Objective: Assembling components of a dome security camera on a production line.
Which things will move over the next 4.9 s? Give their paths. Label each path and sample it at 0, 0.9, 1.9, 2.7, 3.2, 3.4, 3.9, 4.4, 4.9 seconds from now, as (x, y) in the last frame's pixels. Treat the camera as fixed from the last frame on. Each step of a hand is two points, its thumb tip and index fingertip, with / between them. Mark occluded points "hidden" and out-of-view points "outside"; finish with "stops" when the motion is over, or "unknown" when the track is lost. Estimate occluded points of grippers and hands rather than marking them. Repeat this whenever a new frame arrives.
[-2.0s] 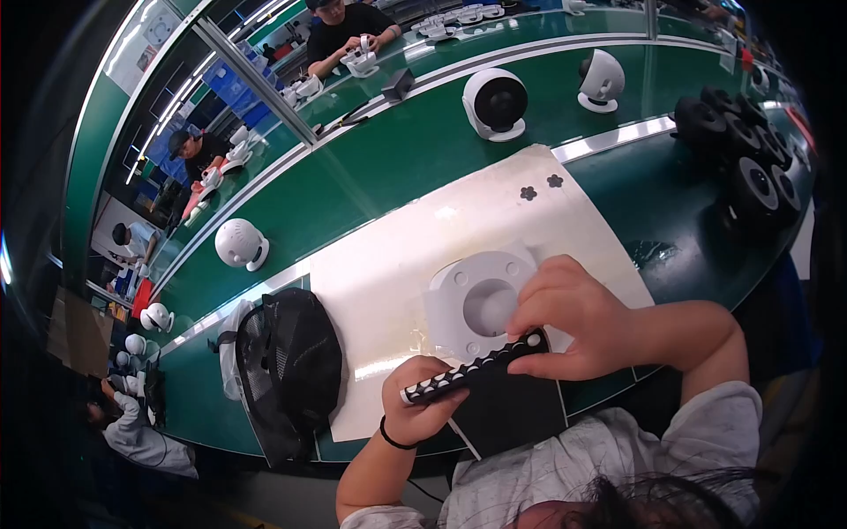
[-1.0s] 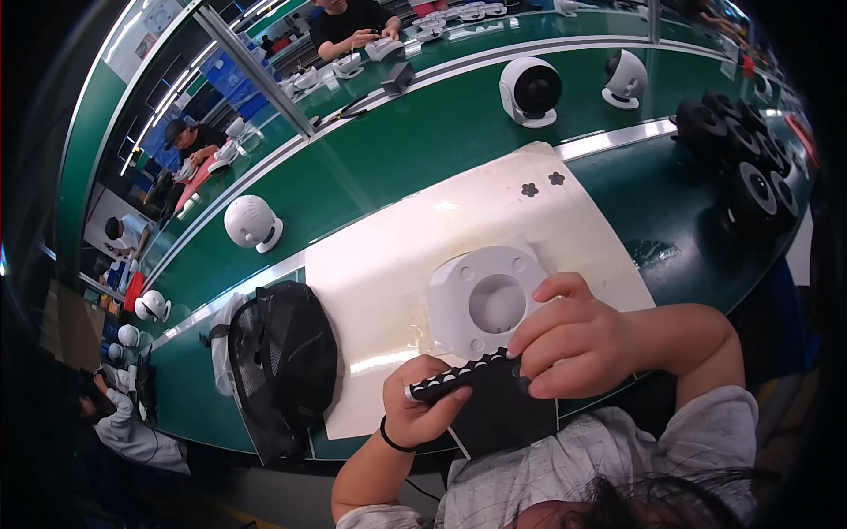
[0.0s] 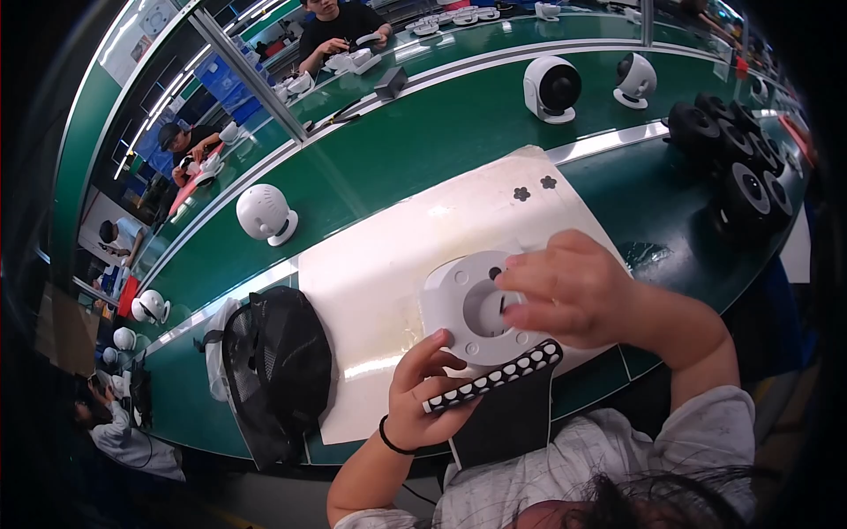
black sheet of adhesive pads: (500, 407) (480, 423) (480, 427) (491, 413) (489, 403) (491, 399) (490, 400) (489, 404) (465, 401)
white dome camera: (479, 304) (461, 318) (459, 317) (476, 304) (475, 299) (476, 297) (477, 296) (474, 291) (526, 96)
left hand: (473, 393)/(461, 388) (458, 396)/(455, 382) (457, 394)/(454, 380) (466, 387)/(457, 376) (466, 381)/(454, 371) (466, 380)/(455, 369) (465, 377)/(457, 364) (463, 379)/(460, 366) (447, 369)/(442, 365)
right hand: (530, 301)/(503, 300) (484, 316)/(442, 305) (485, 371)/(471, 362) (530, 362)/(532, 357) (529, 338)/(530, 335) (528, 329)/(529, 324) (542, 340)/(532, 325) (491, 264)/(485, 257) (511, 139)/(511, 132)

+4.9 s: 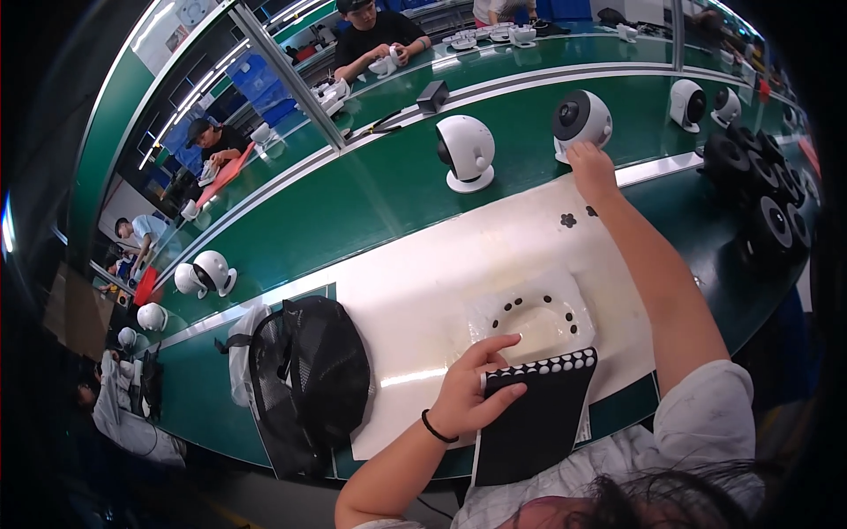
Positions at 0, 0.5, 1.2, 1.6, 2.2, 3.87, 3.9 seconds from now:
black sheet of adhesive pads: (532, 418) (530, 405) (562, 417) (565, 414) (557, 436) (545, 436) (544, 438)
white dome camera: (582, 124) (601, 122) stops
white dome camera: (466, 152) (466, 152) (565, 239) (562, 320) (541, 332) stops
left hand: (516, 388)/(510, 384) (519, 376)/(520, 345) (541, 397)/(539, 387) (541, 404)/(535, 398) (531, 407)/(529, 399) stops
right hand: (566, 164)/(566, 158) (481, 197)/(478, 176) (576, 205)/(571, 200) (583, 301)/(573, 269) (581, 412)/(568, 414) (581, 348)/(538, 335) (576, 347)/(539, 326)

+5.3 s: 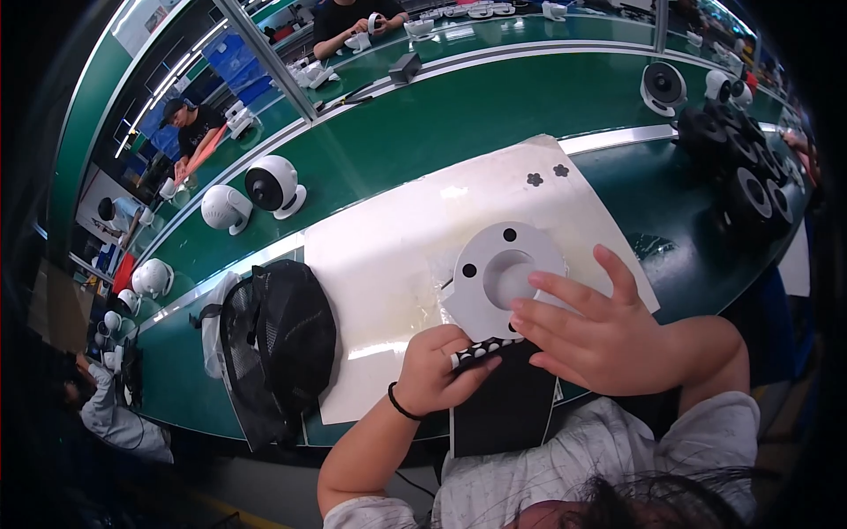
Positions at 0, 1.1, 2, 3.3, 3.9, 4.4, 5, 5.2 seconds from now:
black sheet of adhesive pads: (502, 399) (517, 377) (521, 368) (495, 361) (468, 373) (434, 332) (449, 330) (444, 339)
white dome camera: (504, 280) (504, 280) (512, 266) (498, 134) (537, 88) (602, 75) stops
left hand: (487, 363)/(469, 363) (498, 352)/(487, 349) (498, 344)/(499, 328) (481, 336)/(469, 334) (456, 349)/(447, 344) (383, 296)/(390, 289) (395, 299)/(363, 262) (382, 299)/(364, 277)
right hand: (549, 355)/(536, 329) (571, 289)/(567, 286) (570, 275)/(568, 273) (523, 113)/(523, 124) (516, 139)/(512, 133) (464, 197)/(442, 171) (443, 256)/(433, 223) (441, 262)/(433, 239)

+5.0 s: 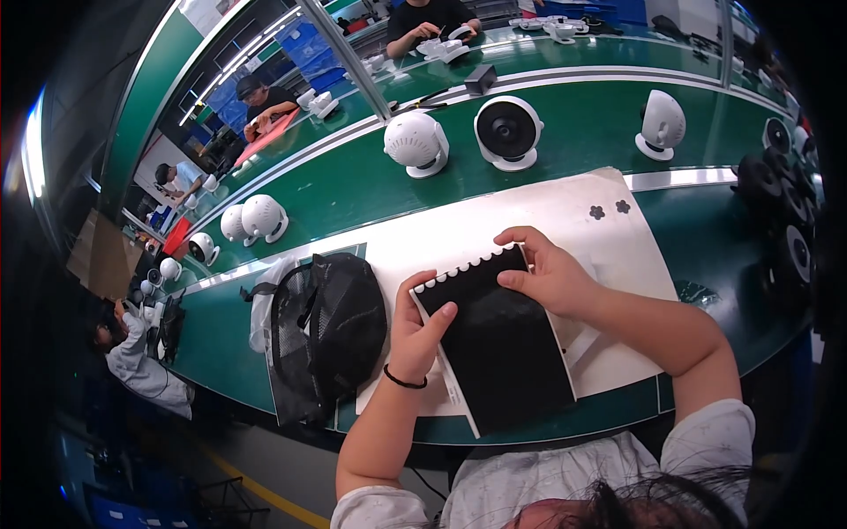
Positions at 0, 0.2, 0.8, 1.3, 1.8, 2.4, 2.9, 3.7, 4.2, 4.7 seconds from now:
black sheet of adhesive pads: (496, 341) (491, 349) (496, 345) (463, 338) (442, 343) (495, 401) (532, 393) (540, 374) (527, 382) (552, 380)
white dome camera: (416, 143) (416, 143) (416, 143) (416, 143) (414, 128) (517, 222) (557, 281) stops
left hand: (454, 307)/(430, 269) (443, 305)/(430, 283) (457, 298)/(450, 280) (446, 295)/(451, 283) (432, 297)/(438, 284) (486, 376)/(494, 355) (508, 379)/(513, 359) (501, 361)/(499, 343) (497, 362)/(495, 345) (519, 365)/(522, 346)
right hand: (502, 276)/(497, 244) (500, 280)/(495, 259) (498, 267)/(497, 265) (435, 189)/(439, 174) (425, 176)/(436, 149) (562, 188)/(560, 188) (579, 280)/(570, 252) (596, 350)/(586, 335) (567, 359)/(545, 340) (609, 257)/(605, 167)

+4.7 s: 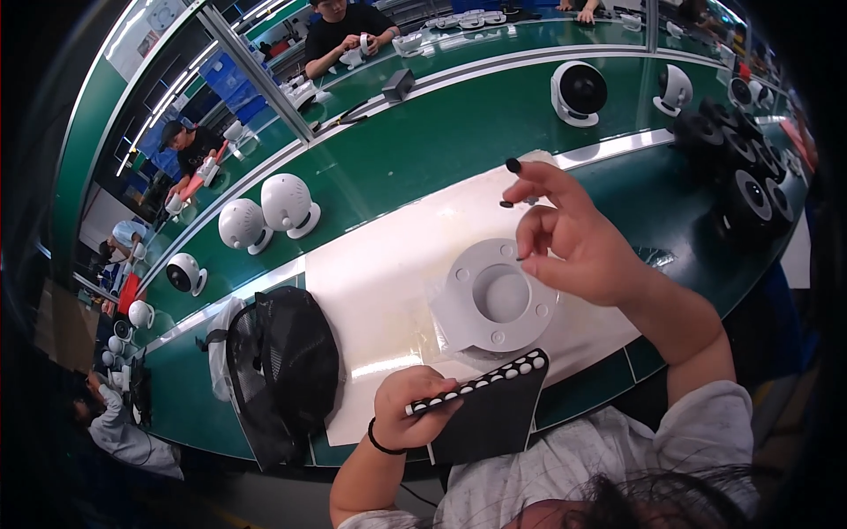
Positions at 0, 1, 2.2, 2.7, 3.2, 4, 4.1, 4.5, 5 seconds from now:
black sheet of adhesive pads: (490, 411) (465, 421) (455, 435) (463, 433) (478, 421) (482, 407) (475, 407) (466, 388) (454, 390)
white dome camera: (492, 296) (471, 311) (469, 319) (478, 310) (478, 310) (483, 302) (475, 294) (535, 93) (547, 105)
white dome camera: (288, 205) (288, 205) (288, 205) (288, 205) (288, 205) (288, 205) (288, 205) (288, 205) (414, 114)
left hand: (453, 399)/(447, 384) (445, 403)/(443, 385) (438, 410)/(436, 394) (443, 404)/(438, 389) (448, 398)/(445, 385) (453, 390)/(448, 374) (451, 390)/(446, 372) (440, 353)/(439, 332) (433, 352)/(434, 331)
right hand: (531, 274)/(509, 172) (486, 267)/(452, 203) (481, 367)/(480, 363) (505, 396)/(503, 375) (545, 343)/(546, 341) (515, 275)/(513, 267) (505, 254)/(505, 262) (530, 134)/(534, 137) (438, 173)/(440, 157)

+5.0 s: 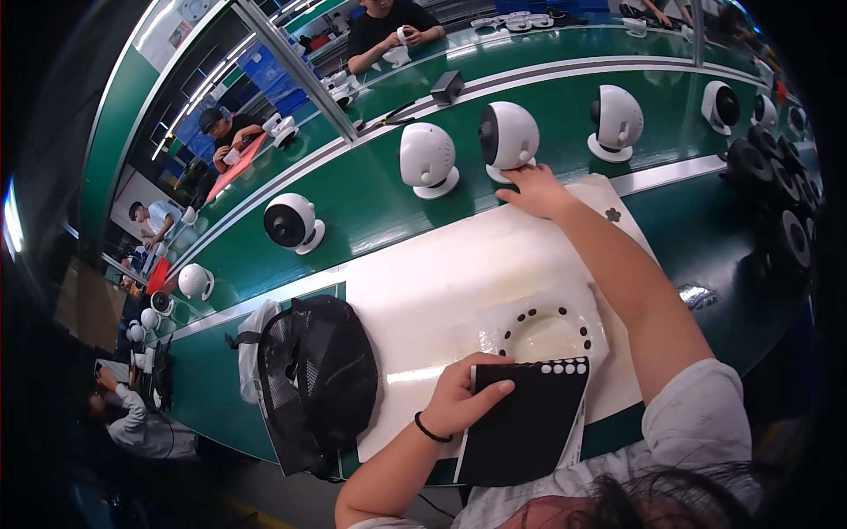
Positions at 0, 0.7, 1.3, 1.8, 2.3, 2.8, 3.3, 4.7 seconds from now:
black sheet of adhesive pads: (524, 421) (499, 461) (505, 477) (461, 486) (468, 488) (495, 469) (495, 468) (489, 487)
white dome camera: (508, 139) (522, 367) (512, 361) (512, 361) (512, 361) (512, 361) (512, 361) (508, 384)
left hand: (507, 383)/(508, 362) (474, 448)/(475, 438) (482, 459)/(477, 455) (463, 455)/(460, 448) (472, 452)/(463, 449) (481, 454)/(478, 447) (482, 457)/(477, 448) (486, 462)/(480, 457)
right hand: (504, 192)/(505, 175) (540, 331)/(542, 316) (544, 448)/(546, 427) (488, 468)/(472, 467) (502, 476)/(474, 491) (546, 352)/(528, 272) (541, 385)/(488, 382) (530, 456)/(525, 447)

